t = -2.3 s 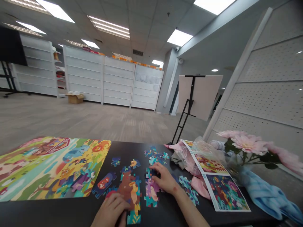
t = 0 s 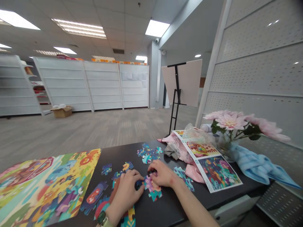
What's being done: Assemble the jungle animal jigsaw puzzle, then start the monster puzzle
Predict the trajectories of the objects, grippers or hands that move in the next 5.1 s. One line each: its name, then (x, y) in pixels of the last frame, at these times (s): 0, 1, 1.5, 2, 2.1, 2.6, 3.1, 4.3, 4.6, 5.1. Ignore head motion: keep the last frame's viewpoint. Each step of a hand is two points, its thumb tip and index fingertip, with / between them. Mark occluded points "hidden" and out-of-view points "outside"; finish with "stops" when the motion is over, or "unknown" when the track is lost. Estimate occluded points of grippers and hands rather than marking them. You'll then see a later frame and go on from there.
purple peacock puzzle section: (153, 185) (152, 183) (152, 181) (146, 183) (146, 183) (146, 182) (146, 184) hidden hidden (148, 191)
teal and navy puzzle piece: (141, 185) (140, 184) (139, 184) (133, 185) (134, 184) (133, 184) stops
left hand: (143, 185)/(146, 182) (110, 196)/(116, 196) outside (98, 219)/(106, 215) (107, 213)/(115, 204) (126, 206)/(131, 191) (126, 206)/(131, 191) (127, 205)/(132, 192) (127, 206)/(132, 192) (127, 205)/(134, 191)
right hand: (154, 176)/(149, 173) (154, 160)/(151, 164) (146, 199)/(141, 183) (144, 194)/(138, 178) (143, 192)/(137, 177) (141, 185)/(137, 180) (140, 185)/(135, 184) (141, 187)/(134, 188) (141, 189)/(134, 188) (136, 189)/(132, 184)

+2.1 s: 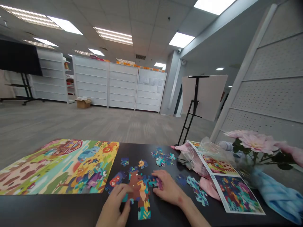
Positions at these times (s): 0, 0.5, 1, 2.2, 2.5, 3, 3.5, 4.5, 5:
purple peacock puzzle section: (160, 184) (160, 184) (159, 185) hidden hidden (162, 193) (164, 187) (170, 189) (170, 188)
teal and navy puzzle piece: (151, 182) (150, 181) (149, 181) (148, 182) (148, 181) (148, 181) (154, 182) (158, 185) (159, 186)
left hand: (128, 199)/(135, 194) (142, 199)/(147, 187) (142, 199)/(147, 188) (143, 199)/(147, 188) (143, 199)/(147, 188) (142, 199)/(148, 188) (144, 199)/(148, 188) (160, 195)/(166, 190) (155, 185)/(162, 180)
right hand: (157, 192)/(152, 176) (156, 185)/(152, 179) (155, 184)/(150, 182) (156, 187)/(150, 185) (156, 188)/(149, 185) (151, 187)/(147, 181) (164, 178)/(159, 174) (173, 204)/(167, 181) (172, 199)/(167, 187)

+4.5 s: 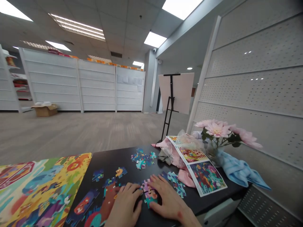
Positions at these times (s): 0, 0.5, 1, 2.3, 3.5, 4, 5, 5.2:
dark blue patterned puzzle piece: hidden hidden hidden hidden (140, 158) (144, 175) stops
left hand: (139, 201)/(146, 194) (134, 192)/(142, 184) (137, 196)/(142, 186) (137, 193)/(143, 190) (140, 199)/(146, 199) (139, 197)/(143, 202) (135, 194)/(141, 196) (136, 193)/(142, 195)
right hand: (153, 206)/(147, 183) (152, 201)/(146, 190) (152, 198)/(146, 198) (177, 184)/(175, 175) (137, 159)/(137, 155) (144, 174)/(138, 175) (165, 171)/(160, 167) (165, 184)/(161, 176)

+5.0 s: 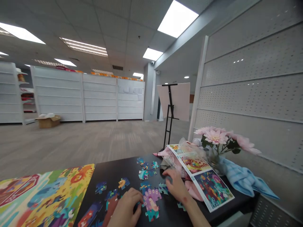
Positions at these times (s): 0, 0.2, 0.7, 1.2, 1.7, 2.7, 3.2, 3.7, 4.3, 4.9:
blue puzzle piece with yellow animal: (124, 183) (124, 183) (123, 182) (123, 180) (121, 179) (119, 183) (120, 189) (119, 185) (118, 180) (119, 182)
left hand: (138, 206)/(144, 208) (139, 205)/(145, 207) (133, 182)/(135, 182) (122, 183)/(125, 173) (117, 186)/(123, 175) (120, 176)/(120, 175) (122, 185)/(121, 184) unknown
right hand: (167, 181)/(162, 177) (168, 195)/(164, 186) (174, 185)/(171, 184) (154, 165)/(150, 163) (148, 168)/(145, 163) (140, 169)/(138, 166) (140, 171)/(138, 169) stops

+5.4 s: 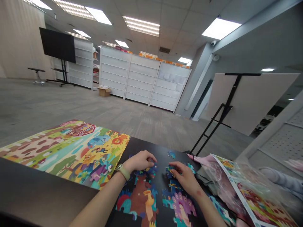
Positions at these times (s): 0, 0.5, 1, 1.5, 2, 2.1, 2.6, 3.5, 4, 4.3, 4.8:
blue puzzle piece with yellow animal: (151, 170) (149, 174) (146, 166) (148, 162) hidden hidden hidden hidden (149, 163) stops
left hand: (156, 165)/(155, 163) (154, 169)/(152, 167) (150, 161)/(148, 159) (152, 157)/(151, 155) (161, 169)/(161, 165) (159, 168)/(159, 164) (152, 173)/(151, 169) (151, 176)/(150, 172) (150, 144)/(147, 144) (152, 153)/(152, 155) (151, 167)/(155, 168)
right hand: (172, 169)/(168, 165) (171, 170)/(168, 166) (172, 170)/(168, 166) (173, 173)/(168, 168) (158, 175)/(158, 165) (157, 176)/(156, 167) (155, 178)/(151, 175) (157, 179)/(149, 177) (178, 164)/(170, 162) (180, 182)/(169, 171) (178, 181)/(167, 171)

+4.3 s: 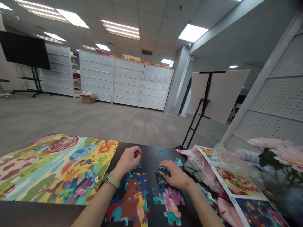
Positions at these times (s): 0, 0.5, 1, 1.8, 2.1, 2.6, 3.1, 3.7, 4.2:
blue puzzle piece with yellow animal: (138, 165) (138, 164) (138, 164) (137, 162) (136, 164) (141, 168) (140, 170) stops
dark puzzle piece with teal and yellow leaves: (161, 173) (162, 173) (152, 174) (153, 175) (155, 174) (157, 172) stops
left hand: (140, 155)/(141, 156) (141, 168)/(144, 169) (135, 171)/(138, 169) (135, 168)/(141, 158) (132, 169)/(139, 157) (142, 163)/(142, 159) (139, 167)/(138, 165) (130, 150)/(130, 153) (138, 192)/(144, 171)
right hand: (168, 177)/(158, 168) (167, 177)/(156, 169) (157, 179)/(151, 171) (159, 181)/(153, 174) (161, 179)/(154, 173) (159, 176)/(152, 170) (150, 182)/(139, 174) (165, 168)/(157, 160) (160, 176)/(156, 170)

